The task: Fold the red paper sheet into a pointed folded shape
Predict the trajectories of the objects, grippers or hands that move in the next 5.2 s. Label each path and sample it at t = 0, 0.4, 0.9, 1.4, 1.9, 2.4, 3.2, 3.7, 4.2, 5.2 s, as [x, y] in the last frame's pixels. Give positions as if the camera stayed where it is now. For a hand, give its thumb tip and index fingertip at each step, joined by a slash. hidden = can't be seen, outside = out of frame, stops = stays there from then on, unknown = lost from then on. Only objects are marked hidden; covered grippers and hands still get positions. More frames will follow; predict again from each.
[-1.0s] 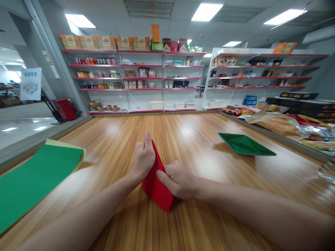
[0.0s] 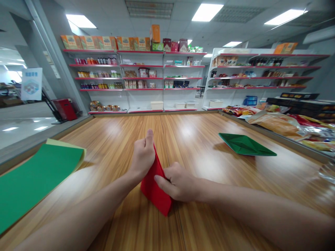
red folded paper: [154, 185] [152, 179] [150, 177] [155, 176] [159, 182] [163, 185] [161, 183] [157, 177] [156, 177] [155, 172]
left hand: [152, 131]/[150, 150] [148, 129]/[147, 147] [146, 128]/[142, 147] [152, 135]/[151, 154] [160, 137]/[157, 157] [163, 142]/[165, 163] [161, 141]/[159, 161] [159, 139]/[154, 157] [160, 138]/[155, 157] [153, 139]/[150, 155]
right hand: [156, 179]/[165, 189] [156, 176]/[168, 189] [155, 180]/[166, 189] [158, 168]/[169, 181] [163, 158]/[173, 173] [168, 150]/[174, 173] [166, 153]/[172, 178] [159, 164]/[170, 187] [157, 185]/[175, 213] [155, 191]/[164, 206]

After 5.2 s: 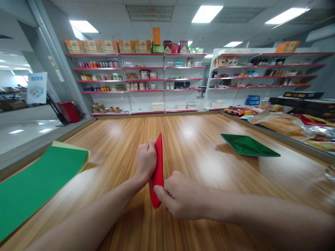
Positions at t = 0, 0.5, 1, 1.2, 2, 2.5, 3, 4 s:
red folded paper: [158, 173] [160, 157] [162, 154] [163, 159] [167, 141] [167, 142] [166, 142] [164, 140]
left hand: [156, 140]/[153, 157] [148, 138]/[150, 147] [159, 147]/[159, 145] [157, 144]/[160, 145] [165, 150]/[166, 146] [166, 151]/[165, 143] [166, 151]/[164, 142] [165, 146]/[165, 145]
right hand: [158, 192]/[167, 207] [162, 170]/[171, 192] [175, 148]/[174, 141] [173, 154]/[168, 146] [175, 144]/[172, 146] [173, 147]/[172, 146] [173, 147]/[172, 147] [169, 150]/[169, 159]

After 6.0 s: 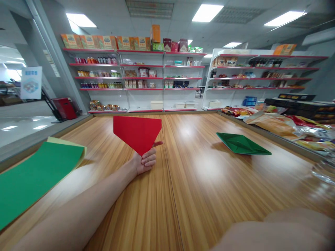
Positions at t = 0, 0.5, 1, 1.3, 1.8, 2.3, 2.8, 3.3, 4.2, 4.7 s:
red folded paper: [138, 132] [137, 132] [164, 136] [155, 135] [159, 133] [157, 135] [159, 134] [160, 134] [160, 135] [158, 137]

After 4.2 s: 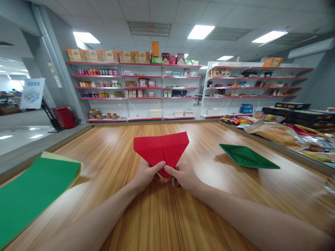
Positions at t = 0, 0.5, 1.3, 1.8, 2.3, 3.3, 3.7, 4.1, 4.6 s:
red folded paper: [162, 150] [161, 151] [154, 149] [174, 176] [170, 174] [162, 169] [163, 169] [161, 167] [161, 166]
left hand: [166, 162]/[165, 167] [167, 165]/[167, 168] [159, 157]/[156, 153] [160, 160]/[156, 151] unknown
right hand: [164, 166]/[166, 178] [164, 167]/[167, 181] [183, 147]/[182, 149] [179, 157]/[179, 157] [178, 164]/[173, 164] [172, 182]/[166, 167] stops

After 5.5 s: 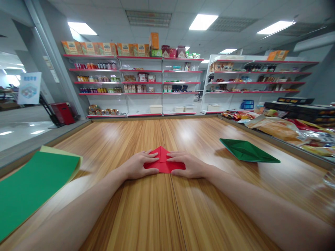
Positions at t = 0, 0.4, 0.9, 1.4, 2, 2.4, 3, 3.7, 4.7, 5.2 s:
red folded paper: [162, 160] [162, 160] [162, 160] [162, 160] [162, 160] [162, 160] [162, 157] [163, 157] [178, 177] [171, 173]
left hand: [158, 172]/[161, 159] [159, 171]/[162, 159] [159, 170]/[162, 159] [159, 168]/[161, 159] [159, 164]/[163, 166] [160, 170]/[163, 162] [163, 169]/[168, 167] [164, 167]/[166, 168] [168, 182]/[170, 170] [157, 174]/[166, 171]
right hand: [173, 175]/[166, 162] [173, 176]/[166, 162] [174, 175]/[166, 162] [173, 173]/[166, 162] [173, 166]/[166, 162] [173, 164]/[166, 165] [170, 170]/[164, 170] [175, 165]/[168, 166] [179, 158]/[173, 155] [179, 154]/[177, 151]

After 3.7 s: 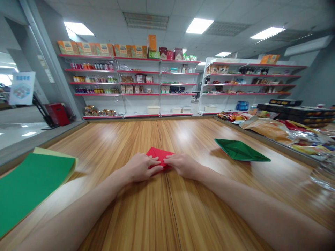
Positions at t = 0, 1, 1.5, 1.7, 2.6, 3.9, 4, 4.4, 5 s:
red folded paper: [160, 157] [174, 177] [167, 173] [167, 177] [158, 179] [160, 179] [161, 181] [162, 184] [161, 186]
left hand: [161, 167]/[163, 168] [164, 181]/[167, 170] [153, 174]/[163, 171] [151, 175]/[164, 168] [159, 177]/[163, 165] [134, 195]/[156, 183] [136, 196]/[156, 185] [142, 205]/[161, 190] [143, 189]/[155, 184]
right hand: [171, 165]/[164, 166] [175, 158]/[170, 155] [175, 154]/[173, 151] [172, 155]/[170, 151] [167, 174]/[161, 174] [180, 187]/[168, 183] [181, 187]/[169, 184] [181, 196]/[169, 192] [180, 184]/[174, 187]

